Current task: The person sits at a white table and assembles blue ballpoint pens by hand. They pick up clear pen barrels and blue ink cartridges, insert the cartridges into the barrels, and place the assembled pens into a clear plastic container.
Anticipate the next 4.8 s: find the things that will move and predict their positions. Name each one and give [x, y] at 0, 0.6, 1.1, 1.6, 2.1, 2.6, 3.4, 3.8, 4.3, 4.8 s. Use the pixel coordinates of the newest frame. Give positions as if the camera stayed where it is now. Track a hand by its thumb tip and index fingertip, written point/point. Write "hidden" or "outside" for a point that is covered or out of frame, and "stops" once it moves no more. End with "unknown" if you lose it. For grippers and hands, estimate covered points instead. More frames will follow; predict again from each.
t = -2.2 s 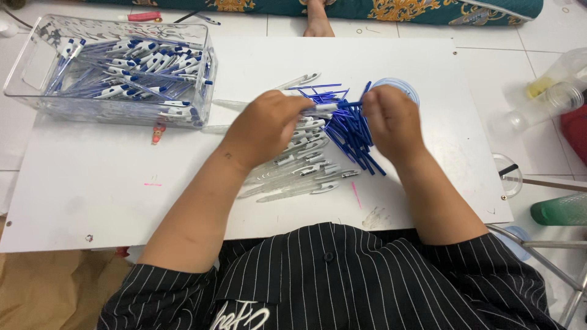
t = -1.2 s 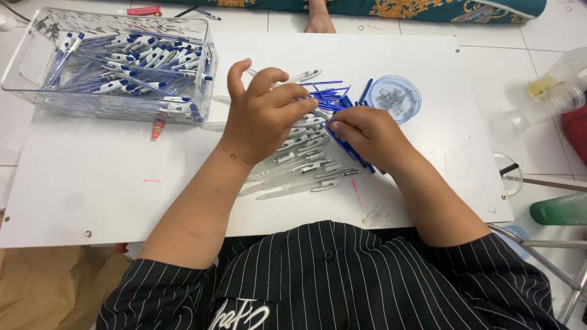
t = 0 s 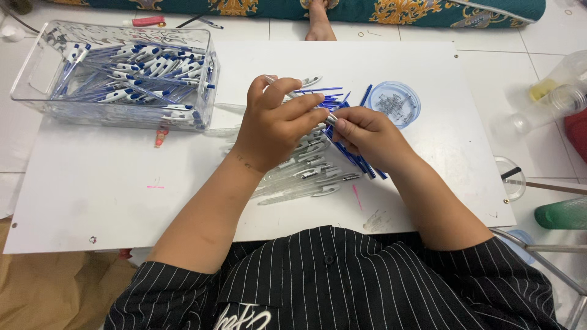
clear pen barrel with white clip: [301, 101] [269, 122] hidden hidden hidden hidden hidden hidden hidden hidden
clear pen barrel with white clip: hidden hidden hidden [155, 74] [302, 124] [304, 113] [276, 96] [278, 101] [287, 102] [252, 80]
dark blue pen tube: hidden hidden hidden hidden hidden hidden [368, 96] [371, 118] hidden hidden
left hand: [318, 108]/[322, 114] [283, 126]/[288, 117] [207, 68]/[195, 96] [182, 60]/[169, 67] [313, 122]/[323, 110] [300, 113]/[304, 108] [280, 90]/[279, 97] [280, 97]/[284, 102] [287, 93]/[293, 102] [255, 77]/[262, 77]
right hand: [337, 123]/[326, 119] [395, 104]/[395, 95] [397, 95]/[404, 94] [413, 82]/[461, 43] [347, 117]/[344, 113] [353, 112]/[348, 114] [396, 90]/[388, 102] [363, 116]/[367, 116] [344, 120]/[342, 116] [371, 100]/[367, 95]

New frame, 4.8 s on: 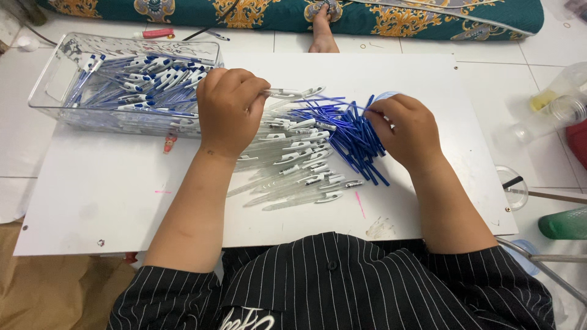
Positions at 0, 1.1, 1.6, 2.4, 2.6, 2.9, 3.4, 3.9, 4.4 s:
clear pen barrel with white clip: [259, 91] [303, 119] [276, 118] hidden hidden hidden hidden hidden hidden
clear pen barrel with white clip: hidden hidden hidden hidden hidden [170, 71] [311, 124] [313, 125] [280, 105]
left hand: [261, 88]/[268, 89] [309, 112]/[314, 124] [281, 126]/[287, 118] [207, 72]/[200, 122] [212, 79]/[194, 115] [184, 66]/[176, 70] [315, 128]/[325, 114] [308, 125]/[323, 118] [279, 107]/[291, 101]
right hand: [373, 111]/[369, 106] [342, 123]/[329, 139] [397, 94]/[396, 96] [411, 85]/[416, 111] [402, 91]/[408, 105] [422, 85]/[448, 58] [361, 121]/[355, 114] [362, 117]/[356, 128] [387, 99]/[378, 116]

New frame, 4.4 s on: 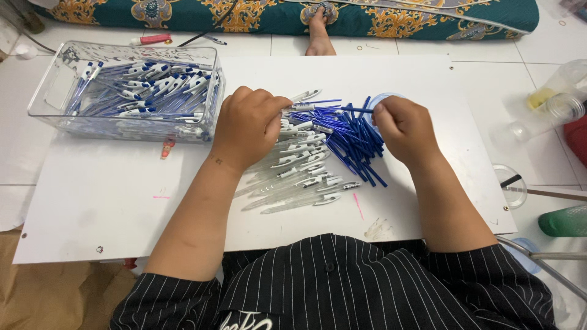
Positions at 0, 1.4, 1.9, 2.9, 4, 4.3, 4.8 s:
clear pen barrel with white clip: [275, 109] [277, 115] [259, 99] [314, 110] [278, 98] [261, 133] hidden
bunch of thin blue ink refills: [327, 118] [327, 118] [327, 118] [327, 118] [327, 118] [327, 118] [303, 107]
left hand: [275, 111]/[286, 105] [287, 119]/[299, 114] [271, 104]/[284, 95] [327, 109]/[315, 118] [294, 105]/[300, 102] [274, 142]/[280, 134] [274, 129]/[276, 124]
right hand: [382, 101]/[373, 118] [356, 130]/[356, 121] [371, 115]/[367, 106] [357, 104]/[327, 123] [340, 119]/[334, 126] [367, 104]/[363, 107] [321, 119]/[317, 114]

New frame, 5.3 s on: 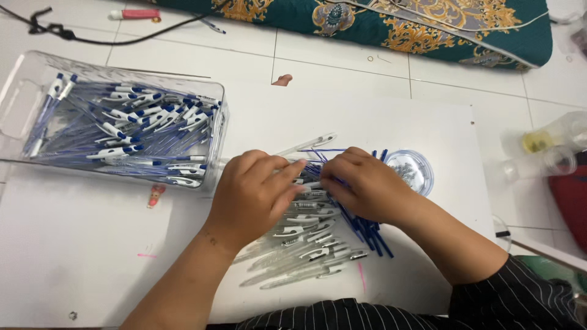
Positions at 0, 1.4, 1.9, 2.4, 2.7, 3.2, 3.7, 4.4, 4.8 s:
clear pen barrel with white clip: hidden hidden hidden hidden hidden hidden hidden [162, 96] [337, 191]
bunch of thin blue ink refills: [319, 167] [337, 173] [333, 176] [337, 176] [340, 175] [348, 178] [353, 187] stops
left hand: [299, 186]/[305, 165] [300, 177]/[294, 172] [297, 180]/[299, 173] [303, 182]/[304, 181] [290, 175]/[291, 176] [328, 197]/[324, 197] [188, 134]/[191, 124] [161, 96]/[156, 92] [337, 194]/[349, 183]
right hand: [327, 184]/[321, 178] [359, 188]/[360, 183] [364, 187]/[362, 182] [351, 199]/[348, 198] [368, 190]/[365, 186] [350, 210]/[349, 189] [426, 173]/[426, 171] [415, 164]/[417, 157] [378, 188]/[376, 173]

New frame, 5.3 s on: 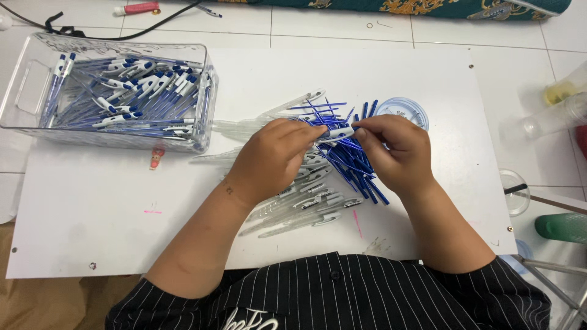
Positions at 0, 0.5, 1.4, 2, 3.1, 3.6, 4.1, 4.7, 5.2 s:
clear pen barrel with white clip: [314, 138] [314, 136] [304, 133] [297, 126] [277, 124] [270, 123] [307, 155] [281, 146] hidden
left hand: [308, 142]/[325, 131] [307, 138]/[323, 128] [306, 138]/[325, 138] [310, 135]/[320, 139] [286, 134]/[303, 106] [287, 117]/[291, 115] [317, 154]/[329, 149] [301, 154]/[299, 139] [176, 76]/[173, 66]
right hand: [360, 128]/[356, 125] [373, 118]/[362, 136] [361, 123]/[346, 133] [338, 155]/[332, 150] [375, 136]/[372, 128] [366, 134]/[366, 124] [338, 149]/[333, 143] [404, 125]/[404, 108] [408, 117]/[410, 102]

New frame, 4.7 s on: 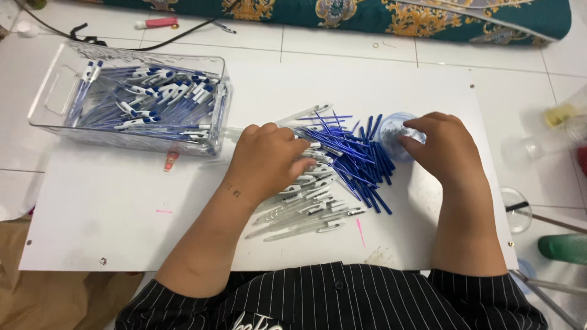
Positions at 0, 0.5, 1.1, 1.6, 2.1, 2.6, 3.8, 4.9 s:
clear pen barrel with white clip: hidden hidden [246, 88] [336, 148] [320, 142] [287, 132] [292, 145] [331, 139]
dark blue pen tube: hidden hidden hidden hidden [372, 136] [406, 115] hidden hidden
left hand: [308, 162]/[306, 148] [193, 86]/[191, 77] [246, 92]/[265, 70] [334, 152]/[350, 141] [319, 147]/[336, 135] [294, 136]/[307, 125] [294, 145]/[313, 139] [326, 138]/[339, 145]
right hand: [407, 140]/[406, 124] [411, 132]/[413, 118] [385, 135]/[381, 117] [388, 134]/[381, 129] [389, 125]/[379, 143] [436, 101]/[418, 125] [368, 153]/[362, 143] [373, 126]/[337, 148]

